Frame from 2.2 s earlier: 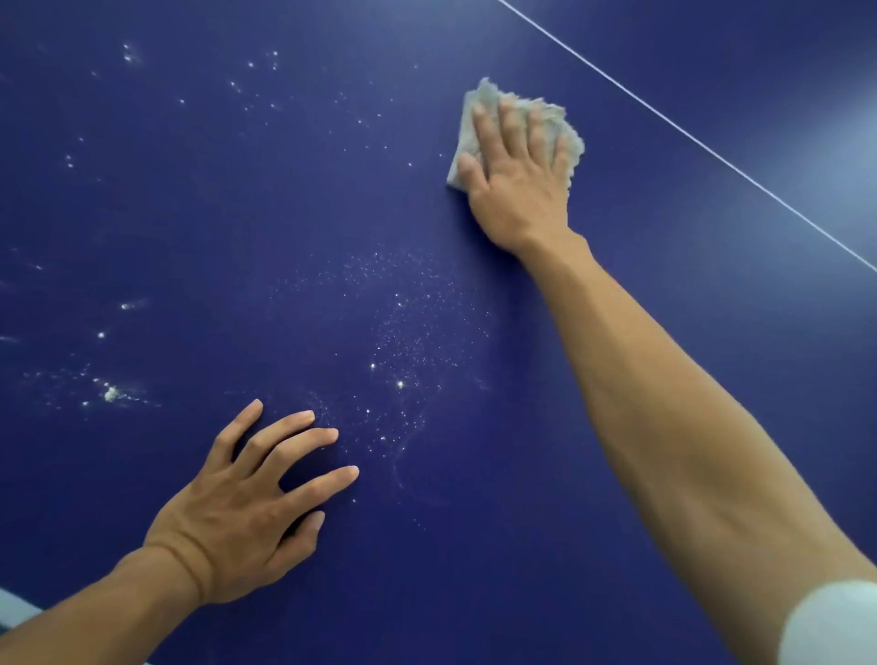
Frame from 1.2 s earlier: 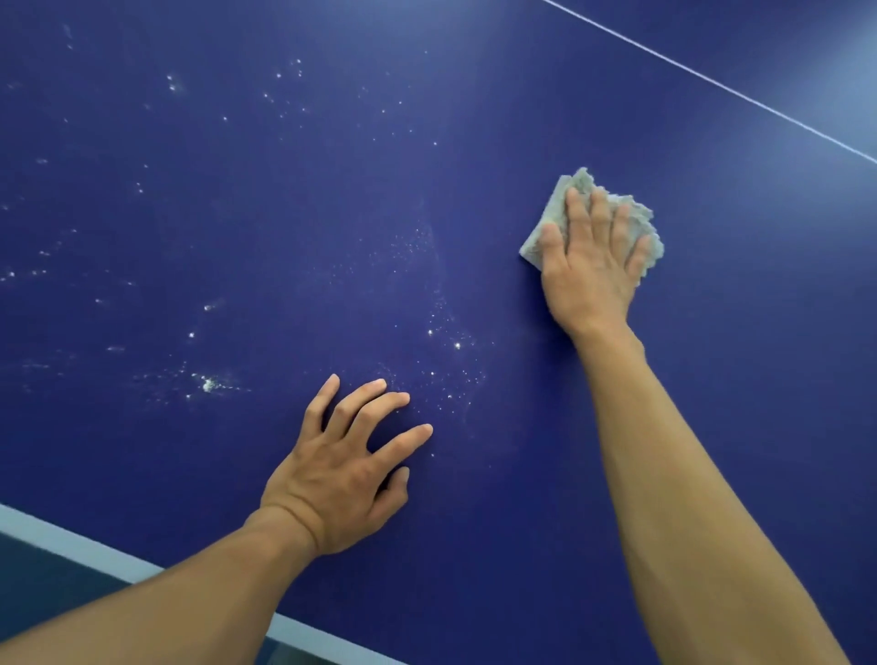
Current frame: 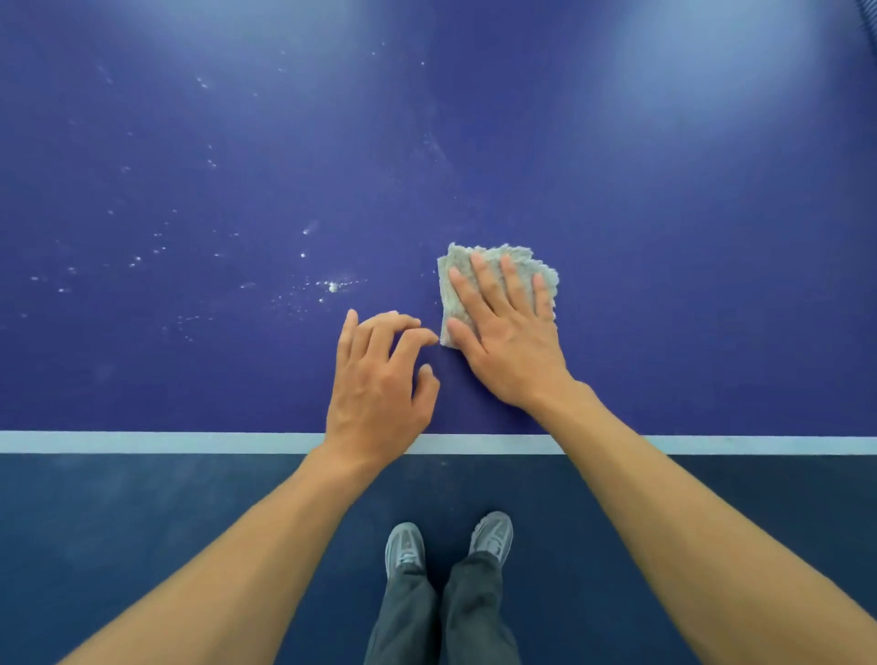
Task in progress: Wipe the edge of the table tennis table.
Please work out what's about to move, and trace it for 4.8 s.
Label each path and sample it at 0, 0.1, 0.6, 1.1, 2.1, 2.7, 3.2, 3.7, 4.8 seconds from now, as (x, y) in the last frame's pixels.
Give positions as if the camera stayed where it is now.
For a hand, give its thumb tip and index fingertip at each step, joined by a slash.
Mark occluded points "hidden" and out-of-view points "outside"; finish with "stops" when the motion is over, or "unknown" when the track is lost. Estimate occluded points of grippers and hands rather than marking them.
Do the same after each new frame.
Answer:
folded grey cleaning cloth: (496, 296) (525, 324) (506, 339) (537, 312) (674, 396) (490, 380) (499, 261) (419, 300) (389, 152)
left hand: (419, 366)/(426, 340) (396, 387)/(399, 360) (393, 393)/(387, 357) (393, 393)/(386, 354) (394, 393)/(388, 355) (260, 382)/(265, 349) (252, 381)/(260, 348) (250, 379)/(261, 348) (292, 189)/(291, 170)
right hand: (459, 319)/(461, 269) (488, 350)/(490, 298) (467, 368)/(471, 317) (497, 338)/(512, 287) (629, 386)/(675, 357) (438, 392)/(477, 341) (460, 270)/(486, 229) (394, 337)/(391, 284) (357, 181)/(351, 141)

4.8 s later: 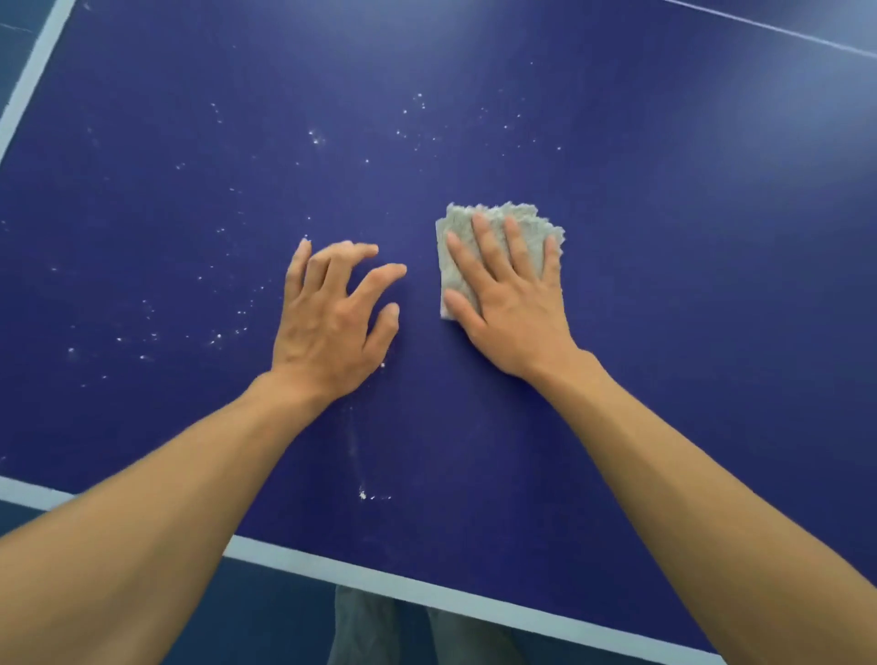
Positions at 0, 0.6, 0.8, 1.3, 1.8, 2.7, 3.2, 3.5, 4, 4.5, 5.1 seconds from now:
folded grey cleaning cloth: (499, 262) (504, 171) (564, 142) (478, 96) (477, 66) (632, 276) (410, 385) (519, 468) (534, 527) (534, 420) (560, 552)
left hand: (386, 299)/(387, 268) (410, 265)/(419, 237) (410, 265)/(420, 238) (411, 269)/(420, 243) (409, 269)/(419, 243) (411, 270)/(418, 243) (289, 374)/(308, 342) (201, 466)/(217, 421) (200, 474)/(208, 423) stops
right hand: (456, 291)/(458, 236) (465, 199)/(467, 151) (528, 169)/(528, 126) (453, 132)/(444, 93) (437, 87)/(443, 50) (583, 274)/(626, 244) (366, 418)/(383, 355) (474, 455)/(537, 416) (485, 527)/(532, 476) (485, 419)/(534, 379) (529, 518)/(593, 515)

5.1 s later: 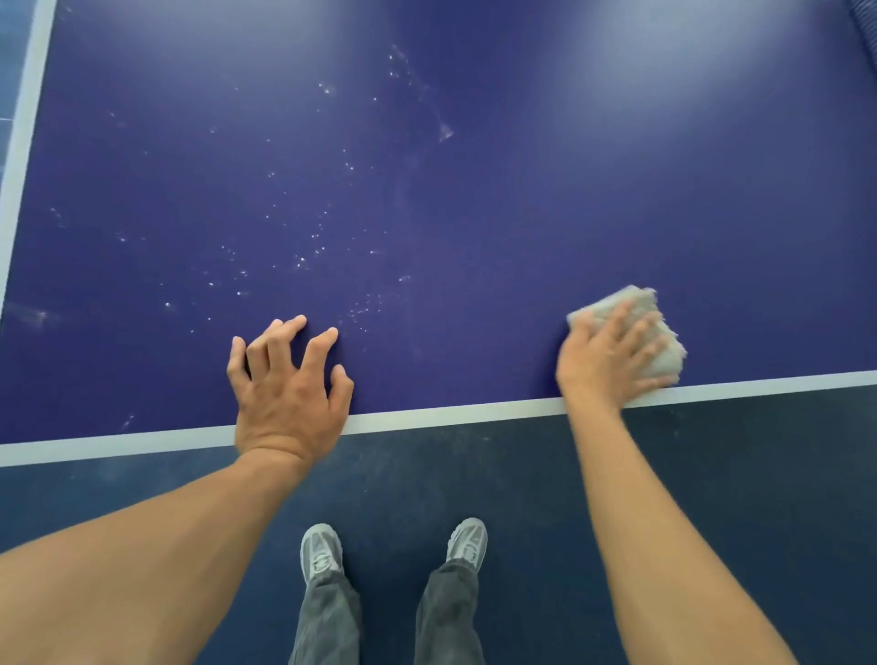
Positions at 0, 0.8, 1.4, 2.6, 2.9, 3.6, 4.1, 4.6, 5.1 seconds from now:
folded grey cleaning cloth: (626, 343) (544, 351) (458, 288) (457, 84) (339, 65) outside (276, 72) outside (375, 36)
left hand: (334, 368)/(320, 336) (324, 376)/(315, 342) (251, 267)/(252, 229) (265, 231)/(265, 204) (264, 229)/(262, 199) (261, 219)/(266, 206) (265, 238)/(266, 206) stops
right hand: (596, 326)/(638, 309) (503, 348)/(540, 316) (417, 285)/(459, 252) (422, 82)/(452, 58) (309, 94)/(311, 58) outside (267, 112)/(251, 86) (257, 1)/outside (335, 49)/(367, 19)

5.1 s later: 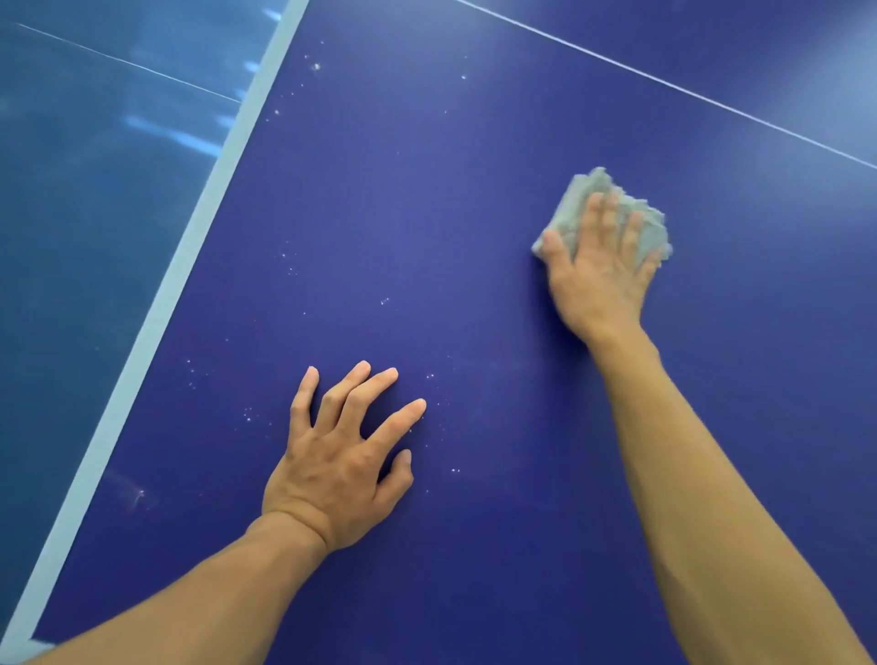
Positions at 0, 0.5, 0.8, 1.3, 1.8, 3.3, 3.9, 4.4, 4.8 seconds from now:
folded grey cleaning cloth: (603, 230) (674, 421) (511, 391) (710, 389) (616, 348) (559, 517) (500, 644) (382, 654) (282, 488)
left hand: (400, 448)/(407, 403) (401, 451)/(407, 401) (402, 452)/(409, 400) (400, 452)/(407, 402) (401, 451)/(404, 399) (389, 437)/(404, 396) (77, 590)/(90, 519) (100, 577)/(101, 511) (118, 569)/(108, 510)
right hand: (551, 236)/(597, 199) (632, 404)/(686, 384) (459, 411)/(490, 353) (671, 363)/(723, 351) (569, 370)/(592, 314) (500, 519)/(548, 464) (440, 638)/(508, 583) outside/(362, 596) (216, 512)/(266, 442)

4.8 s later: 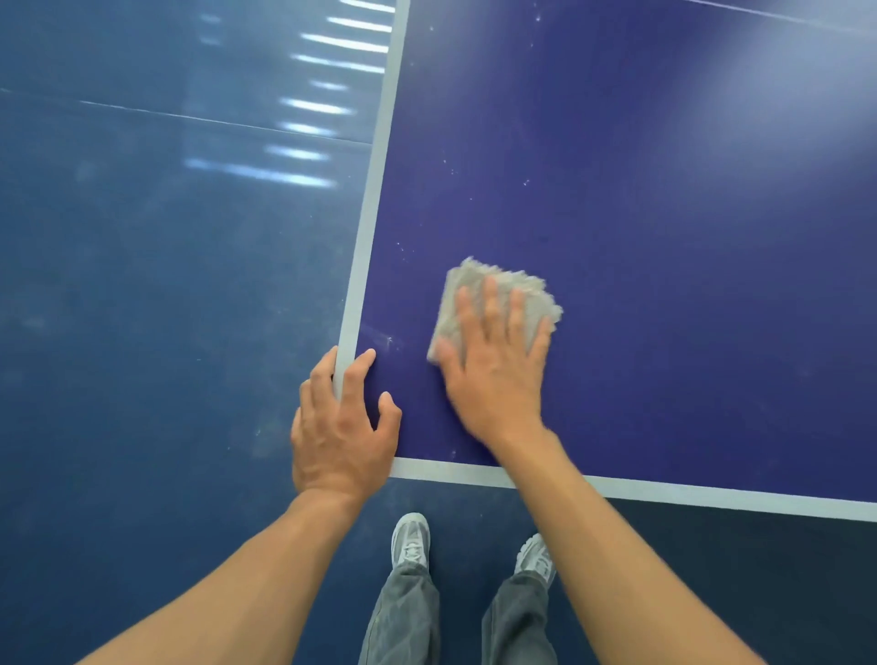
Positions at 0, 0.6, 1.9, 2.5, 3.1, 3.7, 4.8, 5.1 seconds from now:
folded grey cleaning cloth: (493, 317) (544, 246) (521, 16) outside outside (486, 47) (615, 220) (664, 212)
left hand: (383, 399)/(365, 359) (382, 397)/(365, 359) (396, 164)/(385, 149) (396, 162)/(388, 147) (397, 166)/(390, 146) (397, 163)/(387, 149) (393, 168)/(387, 139) (392, 167)/(387, 139)
right hand: (449, 342)/(471, 290) (500, 253)/(534, 219) (486, 31)/outside outside (385, 3)/outside (452, 60)/(473, 31) (582, 230)/(608, 202) (633, 203)/(672, 190)

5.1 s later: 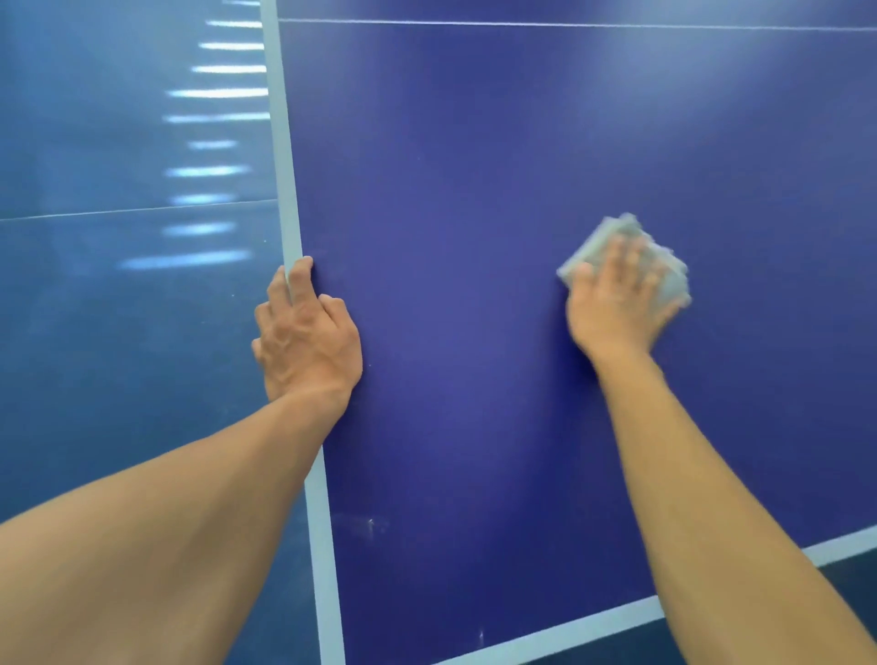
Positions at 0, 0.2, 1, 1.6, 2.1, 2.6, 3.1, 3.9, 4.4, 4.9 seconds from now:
folded grey cleaning cloth: (625, 271) (408, 293) (398, 409) (359, 250) (553, 447) (570, 600) outside (549, 631) (637, 458) (808, 465)
left hand: (317, 301)/(302, 266) (299, 297)/(296, 270) (299, 537)/(302, 493) (314, 544)/(307, 507) (308, 544)/(300, 503) (304, 542)/(296, 502) (293, 578)/(306, 523) (386, 639)/(389, 583) (404, 624)/(397, 564) (405, 626)/(392, 561)
right hand: (591, 269)/(625, 243) (371, 325)/(379, 271) (364, 451)/(363, 385) (320, 275)/(331, 225) (524, 485)/(538, 418) (536, 645)/(546, 561) outside/(405, 635) outside/(526, 595) (603, 472)/(636, 425) (773, 460)/(811, 436)

